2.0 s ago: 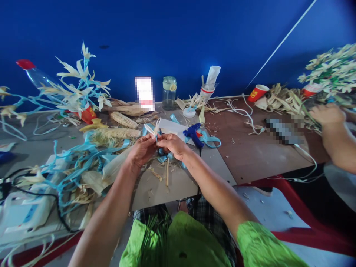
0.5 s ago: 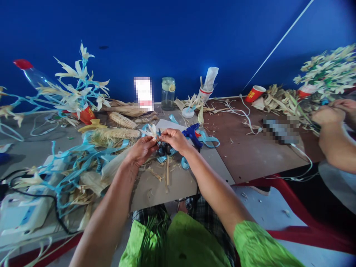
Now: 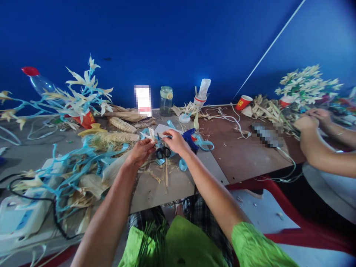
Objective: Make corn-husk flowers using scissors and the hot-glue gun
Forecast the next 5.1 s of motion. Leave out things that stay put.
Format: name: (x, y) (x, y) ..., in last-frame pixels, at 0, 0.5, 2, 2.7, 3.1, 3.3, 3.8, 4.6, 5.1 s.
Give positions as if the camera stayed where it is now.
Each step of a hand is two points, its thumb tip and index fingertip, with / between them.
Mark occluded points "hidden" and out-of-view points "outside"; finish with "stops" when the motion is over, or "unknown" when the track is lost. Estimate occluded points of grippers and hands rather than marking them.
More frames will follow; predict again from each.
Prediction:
black-handled scissors: (162, 150) (162, 150) (168, 146) (160, 161) (160, 166) (153, 170) stops
light-blue ribbon strip: (162, 136) (160, 144) (160, 148) (162, 145) (163, 145) (162, 145) (163, 145) (163, 144) (163, 141)
right hand: (163, 138)/(162, 134) (161, 153)/(157, 155) (171, 152)/(170, 145) (163, 159)/(161, 160) (162, 171)/(164, 170) (157, 184)/(151, 181) (188, 137)/(185, 138) (171, 142)/(167, 141) (168, 142)/(163, 135)

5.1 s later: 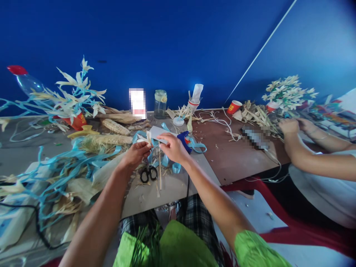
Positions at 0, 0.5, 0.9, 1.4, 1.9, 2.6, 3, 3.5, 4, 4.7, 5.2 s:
blue hot-glue gun: (184, 139) (184, 139) (182, 137) (184, 134) (191, 150) (183, 155) (181, 156) (181, 158) (179, 159) (174, 157) (175, 159)
light-blue ribbon strip: (156, 144) (154, 144) (158, 147) (159, 150) (165, 155) (163, 154) (164, 157) stops
right hand: (162, 145)/(156, 138) (160, 145)/(154, 144) (182, 142)/(186, 139) (185, 140)/(188, 139) (186, 151)/(184, 152) (180, 158)/(181, 166) (177, 160)/(181, 167) (178, 161)/(178, 166) (177, 162)/(180, 168) (174, 162)/(177, 168) (174, 162)/(177, 168)

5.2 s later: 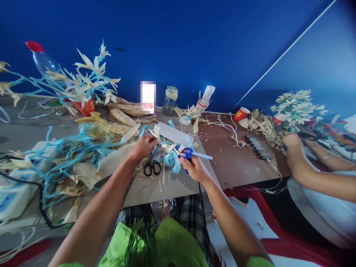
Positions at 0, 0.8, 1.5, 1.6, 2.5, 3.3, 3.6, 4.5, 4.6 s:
small corn-husk flower on a blue stem: (156, 132) (155, 132) (159, 132) (161, 134) (160, 135) (165, 135) (162, 136) (159, 139) (157, 140)
blue hot-glue gun: (186, 154) (196, 143) (186, 142) (191, 142) stops
light-blue ribbon strip: (170, 155) (173, 152) (172, 150) (173, 151) (168, 146) stops
left hand: (160, 141)/(157, 145) (160, 140)/(156, 144) (163, 142)/(158, 147) (164, 144)/(159, 148) (164, 142)/(159, 146) (168, 144)/(166, 142) (168, 146)/(164, 146) (166, 149)/(163, 151) (165, 149)/(163, 149)
right hand: (180, 158)/(182, 165) (190, 147)/(188, 147) (187, 137)/(185, 132) (177, 136)/(172, 138) (164, 146)/(166, 149) (167, 147)/(169, 149) stops

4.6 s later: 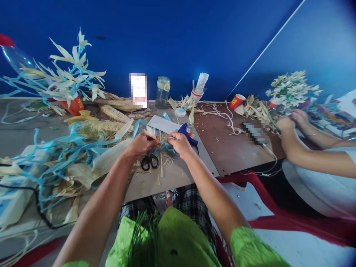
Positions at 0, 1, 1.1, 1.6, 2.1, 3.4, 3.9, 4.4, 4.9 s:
small corn-husk flower on a blue stem: (151, 134) (151, 132) (151, 131) (151, 130) (147, 128) (145, 126) (143, 124) (147, 126) (149, 127)
black-handled scissors: (149, 160) (149, 160) (149, 160) (149, 160) (149, 160) (149, 156) (172, 163) (176, 156) (170, 157)
light-blue ribbon strip: (164, 141) (163, 140) (163, 140) (162, 139) (161, 140) (160, 133) (158, 131) (161, 134) (160, 136)
left hand: (160, 143)/(159, 143) (160, 139)/(158, 140) (160, 139)/(158, 140) (160, 137)/(159, 138) (157, 135)/(155, 135) (151, 132)/(150, 132) (150, 131)/(150, 129) (152, 132)/(153, 132) (155, 132)/(156, 132)
right hand: (164, 138)/(165, 140) (165, 139)/(166, 141) (165, 139)/(166, 141) (164, 137)/(165, 141) (155, 155)/(154, 155) (150, 163)/(150, 154) (179, 173)/(175, 162) (180, 162)/(172, 159) (173, 164)/(165, 158)

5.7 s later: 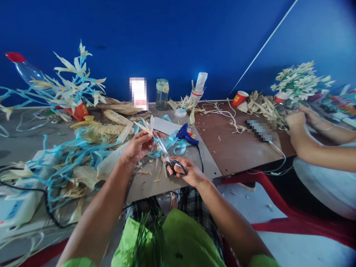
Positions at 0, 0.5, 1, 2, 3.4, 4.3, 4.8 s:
small corn-husk flower on a blue stem: (148, 128) (148, 127) (148, 127) (149, 127) (152, 129) stops
light-blue ribbon strip: (160, 136) (159, 138) (164, 140) (166, 142) (163, 140) (166, 142) (166, 140)
left hand: (152, 135)/(155, 135) (154, 134)/(157, 134) (154, 134)/(155, 136) (155, 133)/(157, 132) (156, 135)/(158, 138) (161, 137)/(158, 139) (160, 136)/(159, 138)
right hand: (174, 167)/(164, 162) (170, 168)/(163, 160) (170, 170)/(162, 162) (169, 165)/(162, 159) (165, 167)/(164, 158) (166, 165)/(165, 154) (164, 165)/(162, 153)

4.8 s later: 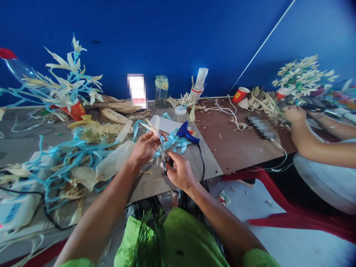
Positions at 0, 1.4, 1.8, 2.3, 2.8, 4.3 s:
small corn-husk flower on a blue stem: (154, 128) (159, 133) (160, 134) (154, 130) (143, 123) (142, 127)
black-handled scissors: (164, 156) (170, 157) (168, 158) (177, 154) (167, 148) (163, 151)
left hand: (160, 135)/(159, 137) (165, 141)/(166, 143) (166, 142)/(166, 144) (160, 136)/(160, 139) (151, 128)/(150, 128) (151, 131)/(152, 129)
right hand: (165, 164)/(162, 152) (162, 168)/(165, 159) (163, 166)/(164, 160) (170, 159)/(171, 151) (169, 153)/(171, 149) (185, 134)/(186, 131)

